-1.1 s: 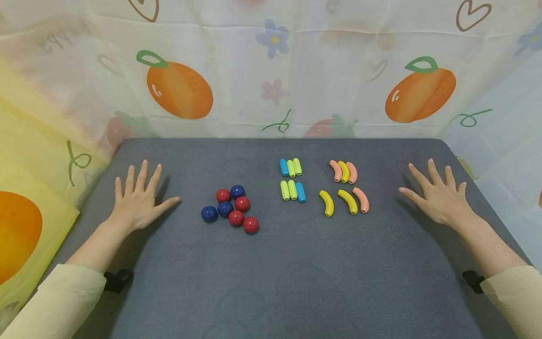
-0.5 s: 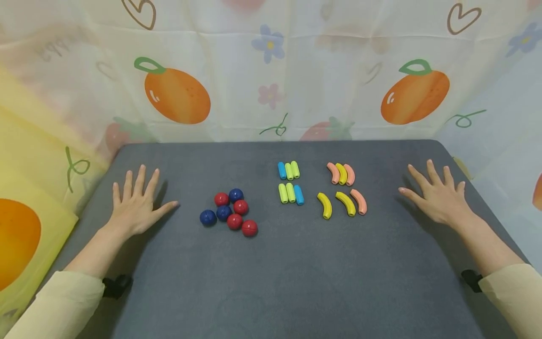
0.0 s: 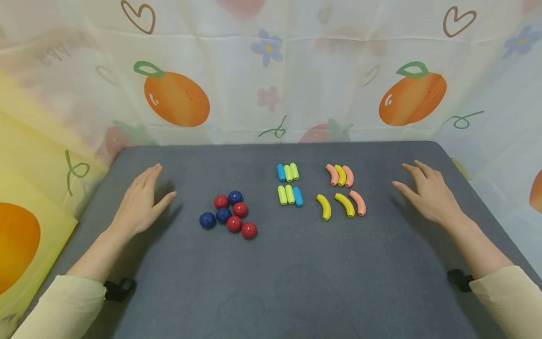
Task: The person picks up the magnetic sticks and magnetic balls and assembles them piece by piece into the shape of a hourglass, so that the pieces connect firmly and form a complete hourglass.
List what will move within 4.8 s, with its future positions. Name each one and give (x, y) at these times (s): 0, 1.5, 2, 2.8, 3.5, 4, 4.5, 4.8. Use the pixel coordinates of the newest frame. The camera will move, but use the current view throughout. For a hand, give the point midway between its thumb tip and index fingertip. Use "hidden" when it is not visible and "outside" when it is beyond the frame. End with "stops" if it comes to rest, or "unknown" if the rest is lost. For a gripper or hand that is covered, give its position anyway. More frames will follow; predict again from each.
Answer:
red magnetic ball: (249, 231) (249, 231) (250, 230) (252, 232) (275, 248) (283, 258) stops
left hand: (165, 179) (251, 230) (251, 232) (251, 233) (275, 249) (282, 258) (282, 258) (278, 257)
right hand: (393, 174) (319, 191) (315, 200) (315, 202) stops

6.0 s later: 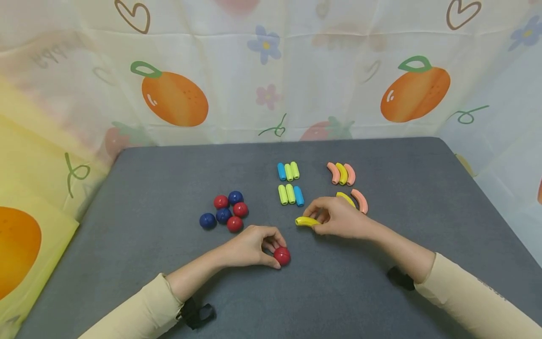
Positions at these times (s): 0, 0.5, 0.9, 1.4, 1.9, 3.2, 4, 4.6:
red magnetic ball: (282, 255) (282, 255) (282, 256) (281, 257) (279, 258) (276, 273) (278, 283) (277, 287)
yellow curved magnetic stick: (310, 221) (301, 239) (298, 240) (296, 239) (293, 238) (279, 245) (275, 254) (270, 259)
left hand: (278, 256) (277, 253) (279, 252) (286, 239) (288, 238) (277, 244) (276, 252) (268, 256)
right hand: (304, 223) (297, 240) (292, 241) (292, 240) (290, 238) (270, 212) (240, 213) (230, 220)

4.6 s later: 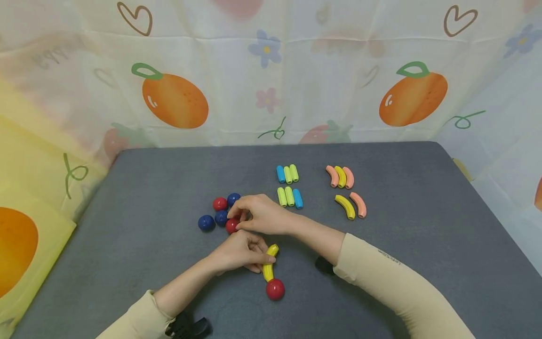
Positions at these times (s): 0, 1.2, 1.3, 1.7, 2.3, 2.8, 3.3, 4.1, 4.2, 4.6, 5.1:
red magnetic ball: (275, 289) (275, 292) (275, 292) (275, 291) (279, 288) (282, 290) (284, 292) (288, 300) stops
yellow curved magnetic stick: (268, 261) (269, 263) (269, 262) (269, 262) (269, 262) (269, 265) (270, 270) (270, 280) stops
red magnetic ball: (233, 226) (241, 228) (243, 227) (259, 224) (282, 235) (280, 241) (278, 244) (276, 252) stops
left hand: (267, 258) (267, 261) (267, 261) (269, 258) (270, 256) (271, 253) (275, 245) (274, 252) stops
right hand: (229, 222) (236, 228) (237, 227) (252, 225) (274, 236) (273, 242) (275, 239) (297, 217) (302, 211) (320, 195) (334, 191)

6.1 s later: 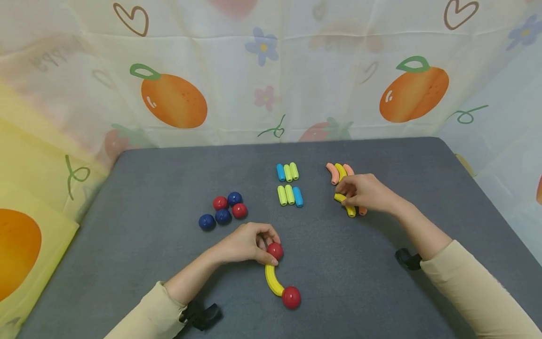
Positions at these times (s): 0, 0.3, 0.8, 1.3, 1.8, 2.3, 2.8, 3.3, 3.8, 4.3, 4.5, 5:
red magnetic ball: (291, 298) (291, 298) (291, 298) (291, 298) (291, 298) (291, 298) (293, 298) (298, 295) (308, 297) (311, 295) (312, 290) (311, 289)
yellow curved magnetic stick: (271, 279) (271, 279) (271, 279) (271, 279) (271, 280) (271, 280) (271, 281) (273, 283) (281, 293) stops
red magnetic ball: (274, 251) (275, 252) (274, 252) (275, 252) (274, 252) (274, 251) (272, 254) (269, 256) (271, 267) (270, 269) (269, 271) (268, 273)
yellow curved magnetic stick: (347, 203) (344, 206) (334, 208) (312, 220) (297, 234) (292, 238) (288, 238) (283, 237) (280, 244) (277, 244) (274, 243) (272, 245)
left hand: (272, 253) (273, 253) (271, 253) (271, 253) (271, 254) (271, 253) (276, 239) (273, 239) (275, 244) (276, 245) (272, 246) (270, 246)
right hand: (333, 199) (330, 203) (319, 208) (297, 220) (286, 237) (283, 241) (281, 239) (282, 235) (282, 236) (278, 222) (272, 217) (248, 209)

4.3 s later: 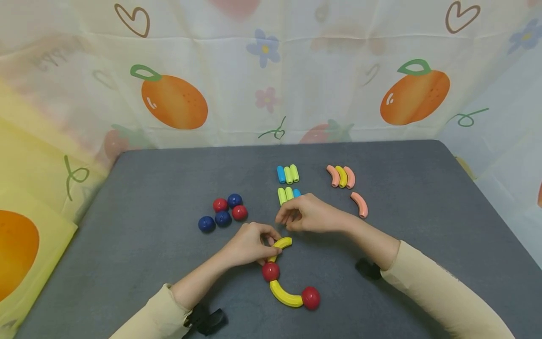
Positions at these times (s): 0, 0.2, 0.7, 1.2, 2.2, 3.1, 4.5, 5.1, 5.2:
red magnetic ball: (311, 299) (312, 293) (311, 292) (310, 290) (311, 290) (320, 277) (324, 269) stops
yellow curved magnetic stick: (284, 297) (286, 296) (285, 297) (284, 297) (285, 297) (299, 292) (309, 290) stops
red magnetic ball: (270, 271) (269, 273) (268, 276) (266, 277) (267, 277) (276, 279) (283, 283) stops
yellow curved magnetic stick: (278, 247) (275, 246) (273, 247) (271, 248) (269, 250) (270, 253) (269, 260) (269, 268) (269, 268)
red magnetic ball: (240, 213) (240, 213) (240, 213) (238, 213) (259, 208) (287, 228) (280, 237) (277, 240) (276, 240)
right hand: (278, 225) (272, 219) (248, 211) (233, 212) (252, 208) (280, 231) (290, 221) (326, 201) (330, 198)

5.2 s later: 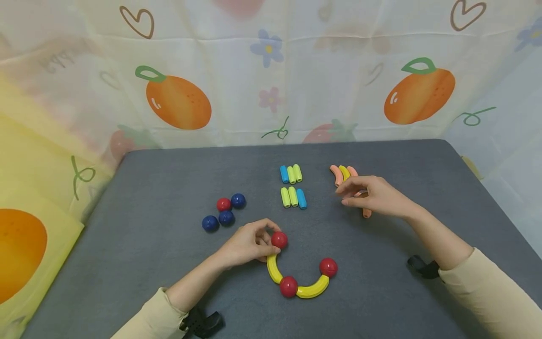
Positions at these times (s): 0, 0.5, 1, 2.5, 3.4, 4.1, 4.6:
pink curved magnetic stick: (367, 210) (367, 210) (366, 204) (319, 212) (293, 229) stops
left hand: (275, 242) (275, 243) (275, 243) (275, 244) (276, 244) (283, 234) (281, 235)
right hand: (334, 198) (351, 191) (356, 197) (310, 213) (287, 231) (282, 232) (295, 226)

